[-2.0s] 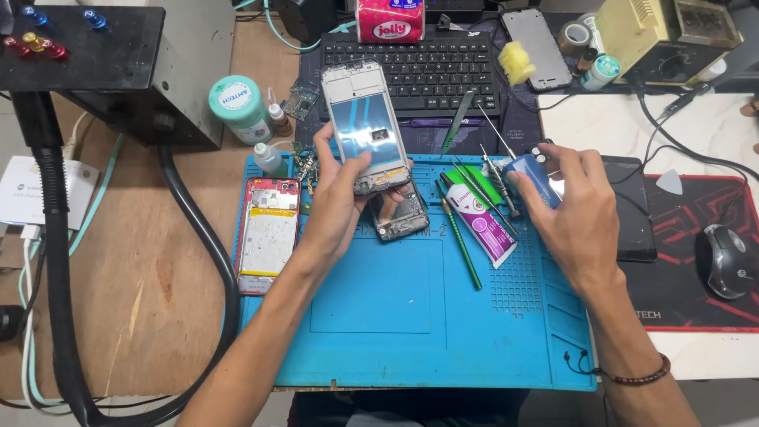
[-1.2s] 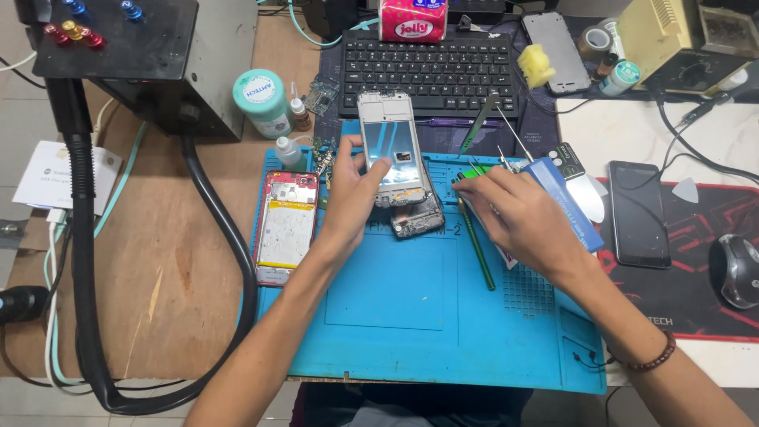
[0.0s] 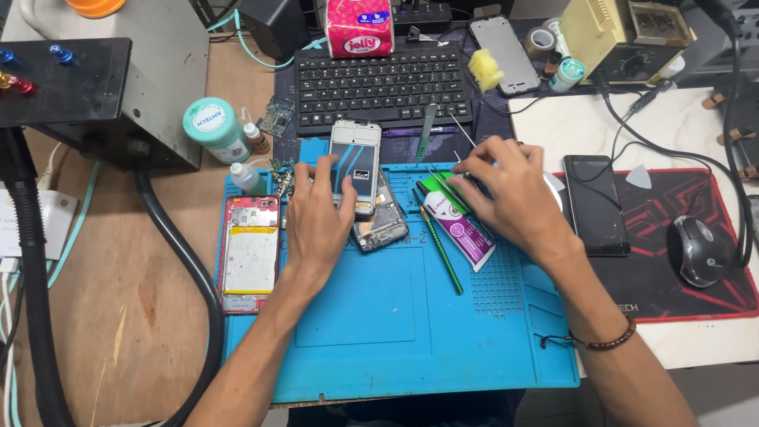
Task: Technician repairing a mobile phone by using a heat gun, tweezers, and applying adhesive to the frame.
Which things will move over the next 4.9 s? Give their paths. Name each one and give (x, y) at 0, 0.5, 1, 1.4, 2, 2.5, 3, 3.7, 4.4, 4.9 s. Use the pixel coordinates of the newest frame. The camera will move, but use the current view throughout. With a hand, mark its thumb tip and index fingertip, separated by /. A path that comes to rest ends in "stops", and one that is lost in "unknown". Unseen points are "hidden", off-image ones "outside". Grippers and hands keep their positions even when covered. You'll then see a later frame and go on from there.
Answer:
silver tweezers: (426, 133) (426, 133) (427, 135) (425, 130) (345, 156) (223, 187) (236, 185) (358, 152) (431, 168) (449, 178)
black hot air gun with hose: (12, 154) (12, 154) (12, 154) (12, 154) (12, 154) (12, 154) (7, 139) outside (214, 296) (229, 253)
left hand: (343, 180)/(336, 158) (350, 180)/(344, 165) (374, 192)/(374, 175) (383, 197)/(387, 180) (163, 165)/(201, 186) outside/(48, 169) outside/(26, 152) outside outside/(126, 289) (134, 220)/(206, 238)
right hand: (459, 181)/(457, 173) (422, 216)/(425, 213) (416, 164)/(413, 150) (416, 159)/(411, 158) (313, 161)/(305, 150) (175, 213)/(171, 198) (181, 214)/(183, 196) (308, 168)/(317, 166) (427, 157)/(400, 152) (406, 190)/(401, 181)

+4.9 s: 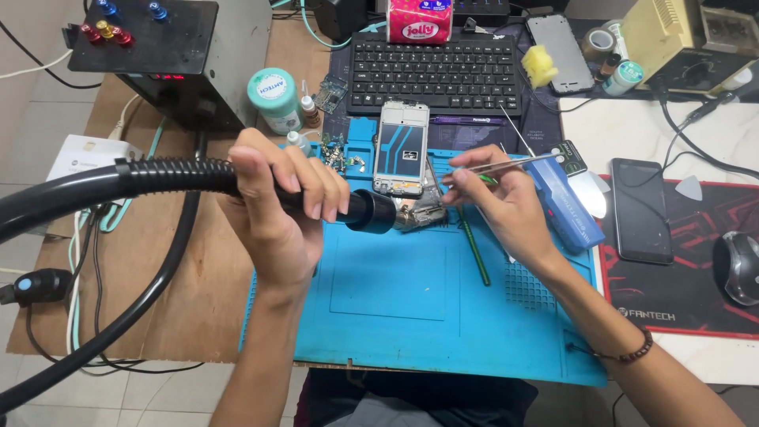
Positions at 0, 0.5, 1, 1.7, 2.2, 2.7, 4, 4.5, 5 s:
silver tweezers: (500, 166) (468, 204) (465, 206) (474, 223) (464, 236) (458, 250) (420, 288) (425, 285) (417, 284)
left hand: (244, 155)/(288, 186) (269, 167)/(297, 192) (271, 169)/(298, 195) (269, 175)/(297, 197) (264, 177)/(296, 198) (268, 179)/(299, 201) (250, 163)/(287, 200) (245, 167)/(285, 201) (242, 170)/(284, 200)
right hand: (457, 174)/(451, 166) (449, 214)/(448, 206) (446, 216)/(445, 210) (444, 238)/(450, 223) (432, 247)/(434, 231) (426, 250)/(432, 241) (422, 262)/(409, 278) stops

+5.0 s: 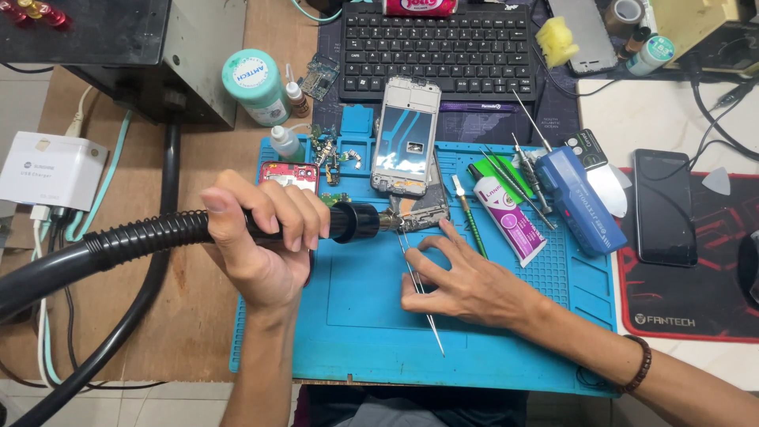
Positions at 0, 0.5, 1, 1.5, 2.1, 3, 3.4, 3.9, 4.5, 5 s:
silver tweezers: (422, 297) (427, 297) (466, 285) (429, 309) (312, 194) (239, 162) (258, 160) (304, 142) (450, 147) (481, 188)
black hot air gun with hose: (302, 223) (285, 224) (185, 260) (166, 279) outside (12, 68) (34, 93) stops
left hand: (209, 196)/(267, 224) (156, 210)/(230, 229) (74, 300)/(125, 270) (102, 323)/(152, 260) outside (15, 103)/(22, 86) (33, 134)/(69, 119) (189, 164)/(178, 138) (296, 165)/(304, 145) (386, 154)/(397, 150)
right hand: (428, 264)/(413, 288) (426, 264)/(414, 284) (438, 268)/(430, 254) (401, 299)/(391, 283) (268, 211)/(261, 192) (192, 181)/(188, 158) (213, 175)/(211, 153) (263, 155)/(260, 135) (410, 166)/(407, 148) (458, 203)/(456, 187)

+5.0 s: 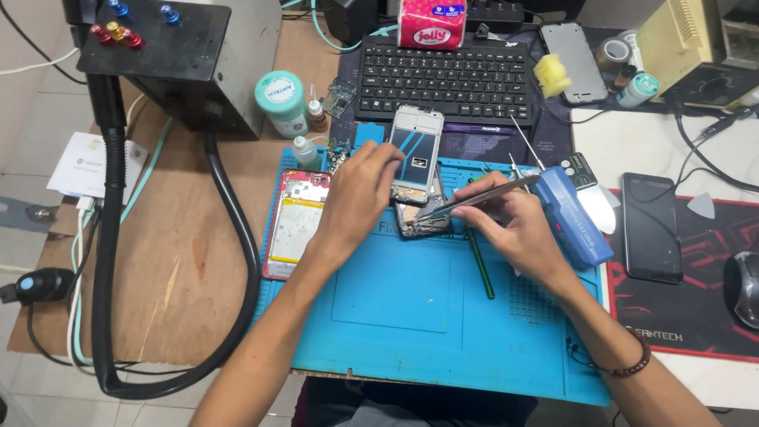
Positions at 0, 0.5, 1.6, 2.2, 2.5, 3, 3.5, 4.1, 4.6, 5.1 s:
silver tweezers: (478, 197) (475, 188) (496, 172) (499, 173) (491, 180) (536, 168) (516, 165) (495, 166) stops
white and purple glue tube: (502, 236) (502, 236) (502, 236) (502, 236) (502, 236) (502, 236) (502, 236) (498, 215) (488, 220) (533, 186)
small black glue cap: (472, 187) (472, 187) (472, 187) (472, 187) (472, 187) (472, 187) (472, 187) hidden hidden (450, 240)
left hand: (395, 164)/(404, 161) (380, 167)/(389, 160) (375, 167)/(384, 157) (376, 175)/(386, 157) (384, 176)/(394, 160) (388, 171)/(396, 161) (392, 172)/(403, 165) (394, 164)/(404, 154) (443, 205)/(441, 200) (454, 245)/(449, 236)
right hand: (457, 210)/(456, 196) (455, 198)/(469, 188) (478, 178)/(488, 172) (479, 182)/(491, 173) (476, 189)/(487, 179) (502, 179)/(508, 171) (513, 183)/(514, 168) (482, 216)/(500, 198) (464, 229)/(462, 198) (503, 193)/(524, 159)

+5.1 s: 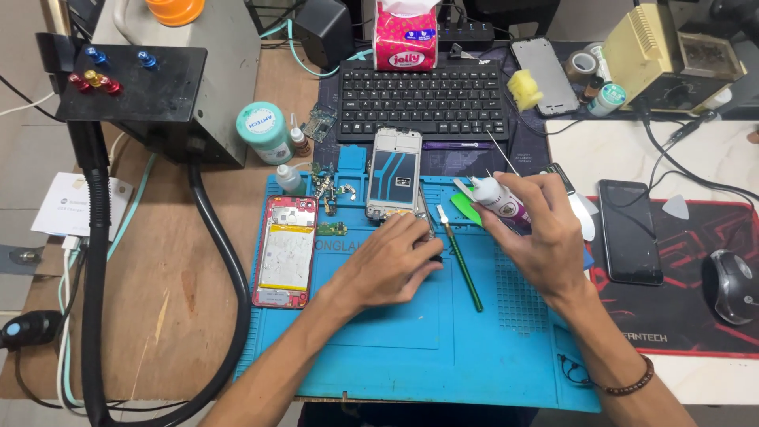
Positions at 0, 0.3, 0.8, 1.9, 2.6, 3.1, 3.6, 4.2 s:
white and purple glue tube: (508, 205) (503, 208) (508, 209) (497, 236) (507, 229) (507, 223) (546, 213) (531, 246)
tiny metal phone component: hidden hidden hidden (434, 223) (452, 231) (441, 230) (435, 238) (434, 235)
left hand: (439, 263)/(434, 254) (419, 231)/(421, 226) (412, 226)/(416, 227) (429, 230)/(430, 221) (448, 233)/(454, 220) (441, 235)/(444, 225) (435, 244)/(436, 234) (430, 241)/(431, 228)
right hand: (484, 208)/(500, 176) (476, 211)/(490, 178) (477, 211)/(492, 177) (455, 241)/(456, 222) (454, 229)/(463, 212) (507, 203)/(463, 192) (521, 231)/(524, 164) (492, 266)/(485, 228)

